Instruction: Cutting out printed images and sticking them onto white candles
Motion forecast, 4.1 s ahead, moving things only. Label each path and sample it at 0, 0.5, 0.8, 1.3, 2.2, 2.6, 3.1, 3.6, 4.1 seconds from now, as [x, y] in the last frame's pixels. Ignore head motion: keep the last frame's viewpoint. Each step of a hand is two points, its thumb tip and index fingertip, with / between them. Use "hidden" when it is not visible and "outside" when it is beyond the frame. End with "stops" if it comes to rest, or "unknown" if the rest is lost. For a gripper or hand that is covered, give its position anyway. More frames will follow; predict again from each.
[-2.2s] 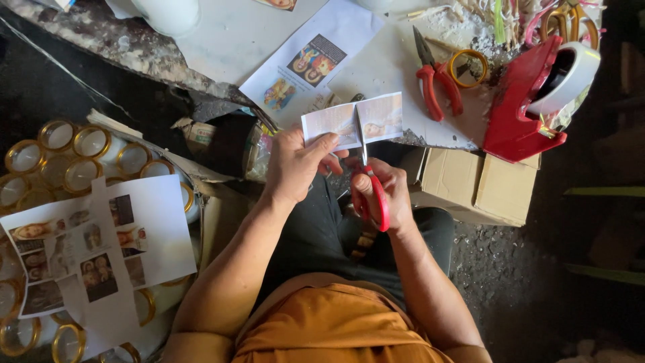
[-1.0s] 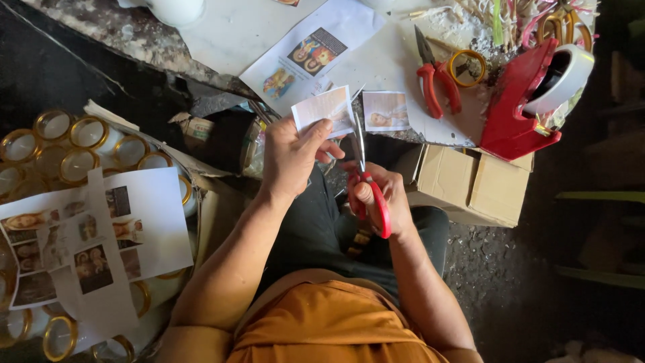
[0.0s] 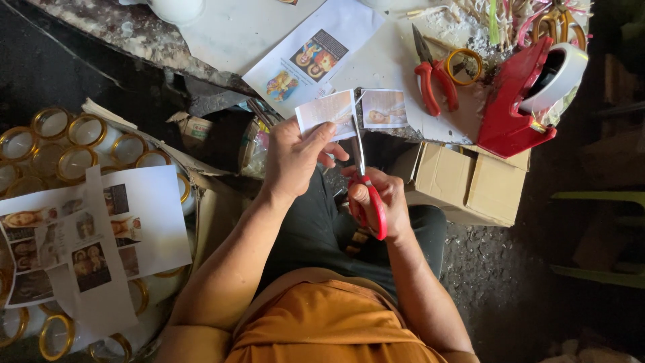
red-handled scissors: [365, 179] [365, 177] [367, 174] [377, 171] [353, 193] [352, 187] [355, 184] [359, 177] [364, 174]
small pale portrait cutout: [326, 116] [328, 121] [332, 128] [333, 138] [318, 110] [326, 111] [325, 112] [334, 120] [342, 128]
left hand: [337, 120]/[337, 127] [340, 125]/[340, 131] [343, 132]/[342, 139] [342, 144]/[340, 152] [321, 119]/[324, 125] [332, 118]/[334, 126] [333, 117]/[335, 126] [341, 126]/[341, 131] [348, 134]/[350, 139]
right hand: [351, 187]/[343, 181] [348, 184]/[346, 194] [350, 180]/[348, 190] [352, 173]/[355, 166] [337, 205]/[330, 180] [337, 199]/[332, 175] [335, 193]/[335, 176] [338, 186]/[338, 183] [342, 181]/[343, 184]

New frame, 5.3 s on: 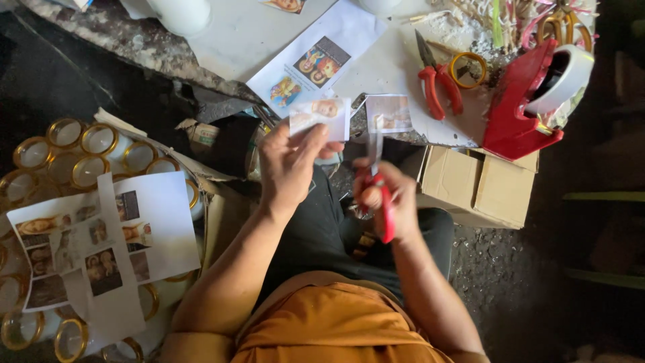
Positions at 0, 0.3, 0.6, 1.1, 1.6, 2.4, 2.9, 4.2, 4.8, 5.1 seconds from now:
red-handled scissors: [377, 182] [361, 190] [362, 187] [363, 185] [367, 180] [427, 156] [403, 130] [431, 170] [382, 192] [380, 196]
small pale portrait cutout: [321, 118] [330, 122] [332, 124] [335, 124] [342, 133] [341, 164] [309, 47] hidden hidden hidden
small pale portrait cutout: [389, 113] [389, 113] [389, 113] [389, 113] [389, 113] [389, 113] [389, 113] [376, 159] [346, 137] [344, 136]
left hand: [326, 127]/[329, 125] [338, 125]/[339, 124] [341, 127]/[343, 131] [343, 127]/[345, 133] [349, 136]/[350, 143] [341, 172]/[339, 165] [299, 65]/[310, 38] [362, 164]/[362, 175] [355, 148]/[356, 155] [351, 145]/[353, 147]
right hand: [363, 197]/[355, 166] [344, 202]/[340, 176] [345, 199]/[341, 176] [346, 196]/[342, 175] [352, 190]/[347, 183] [401, 146]/[434, 129] [406, 135]/[409, 116] [401, 163]/[427, 145] [367, 200]/[364, 184] [363, 204]/[361, 187]

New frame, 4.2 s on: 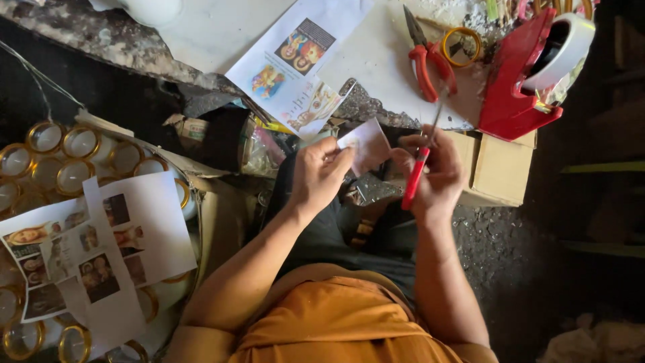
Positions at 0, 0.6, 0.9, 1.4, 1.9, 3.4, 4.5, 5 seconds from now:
red-handled scissors: [423, 154] [374, 180] [372, 184] [370, 184] [369, 182] [393, 163] [361, 189] [364, 186]
small pale portrait cutout: [365, 146] [332, 125] [329, 124] [330, 126] [332, 127] [349, 166] [321, 135] [332, 144]
left hand: [352, 151]/[352, 162] [342, 135]/[344, 143] [339, 133]/[341, 135] [345, 134]/[344, 135] [345, 135]/[345, 138] [338, 160]/[331, 171] [337, 142]/[339, 145] [338, 152]/[336, 158]
right hand: [391, 148]/[418, 128] [358, 189]/[354, 172] [354, 193]/[352, 175] [349, 196]/[350, 176] [349, 193]/[350, 179] [361, 176]/[373, 151] [344, 202]/[341, 190] [342, 197]/[345, 193]

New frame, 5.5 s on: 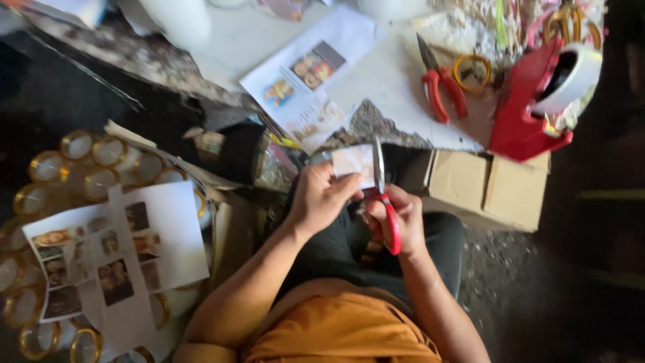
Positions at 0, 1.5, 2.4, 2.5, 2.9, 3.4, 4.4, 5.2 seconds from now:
red-handled scissors: [384, 199] [399, 195] [377, 208] [376, 204] [375, 201] [375, 201] [379, 174] [385, 164]
small pale portrait cutout: [354, 165] [293, 21] stops
paper strip with two colourful religious pictures: [310, 66] [340, 77] [346, 92] [346, 93] [347, 96] [346, 100] [346, 96] [345, 82]
picture cutout with script lettering: [317, 123] [372, 127] [393, 131] [393, 132] [394, 134] [394, 138] [395, 132] [394, 122]
left hand: [363, 177]/[359, 190] [342, 141]/[341, 152] [359, 151]/[357, 157] [360, 151]/[357, 156] [362, 153]/[360, 158] [361, 159]/[359, 164] [362, 156]/[359, 162] [358, 139]/[358, 154]
right hand: [362, 205]/[365, 205] [387, 196]/[378, 187] [363, 210]/[358, 206] [363, 207]/[357, 207] [359, 203]/[360, 212] [356, 204]/[360, 211] [361, 175]/[364, 185] [368, 164]/[366, 182]

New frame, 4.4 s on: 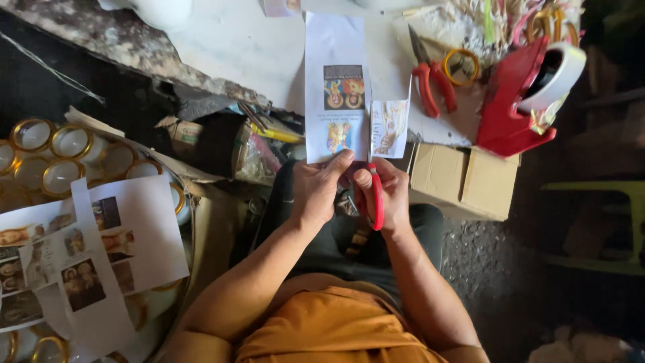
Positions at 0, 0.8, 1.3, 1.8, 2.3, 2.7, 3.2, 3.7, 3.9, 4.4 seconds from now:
red-handled scissors: [371, 169] [379, 160] [388, 185] [371, 182] [346, 185] [343, 184] [345, 185] [350, 197] stops
paper strip with two colourful religious pictures: [338, 89] [337, 75] [325, 72] [318, 83] [323, 97] stops
picture cutout with script lettering: [389, 128] [389, 117] [363, 125] [320, 148] [294, 160] [295, 159] [296, 160] [302, 173] stops
left hand: [354, 152]/[350, 158] [351, 134]/[351, 149] [369, 144]/[362, 150] [315, 135]/[307, 143] [291, 145]/[283, 137] [290, 144]/[282, 135] [292, 145]/[284, 136] [295, 164]/[288, 163] [296, 169]/[287, 172] [295, 168]/[287, 174]
right hand: [353, 171]/[355, 181] [363, 161]/[359, 178] [378, 190]/[370, 197] [358, 186]/[356, 199] [332, 196]/[337, 204] [327, 196]/[334, 208] [327, 196]/[336, 208] [335, 207]/[337, 220] [336, 210]/[334, 219] [331, 211]/[335, 220]

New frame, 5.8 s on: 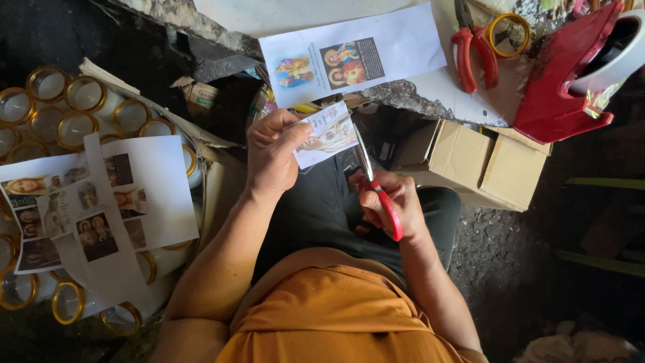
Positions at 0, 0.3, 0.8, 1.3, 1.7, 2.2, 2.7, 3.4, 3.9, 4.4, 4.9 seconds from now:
red-handled scissors: [374, 186] [407, 162] [380, 172] [372, 177] [375, 174] [384, 177] [376, 184] [370, 180] [356, 171] [347, 160] [348, 159]
paper strip with two colourful religious pictures: [353, 55] [353, 55] [353, 55] [353, 55] [353, 55] [353, 55] [353, 55] [353, 55] [353, 60] [356, 64] [357, 68]
picture cutout with script lettering: [324, 134] [355, 141] [336, 134] [345, 132] [351, 134] [347, 134] outside outside stops
left hand: [313, 126]/[300, 137] [337, 141]/[337, 146] [340, 123]/[335, 132] [353, 121]/[346, 133] [357, 122]/[349, 136] [361, 121]/[345, 145] outside [303, 102]/[307, 114] [310, 100]/[309, 102] [310, 105]/[311, 111] [310, 105]/[312, 109]
right hand: [358, 198]/[353, 189] [374, 163]/[388, 142] [369, 184]/[357, 166] [356, 188]/[355, 191] [358, 185]/[357, 192] [361, 182]/[364, 186] [365, 195]/[355, 178] [351, 187]/[355, 192] [337, 180]/[342, 176] [324, 168]/[329, 170] [328, 167]/[330, 162]

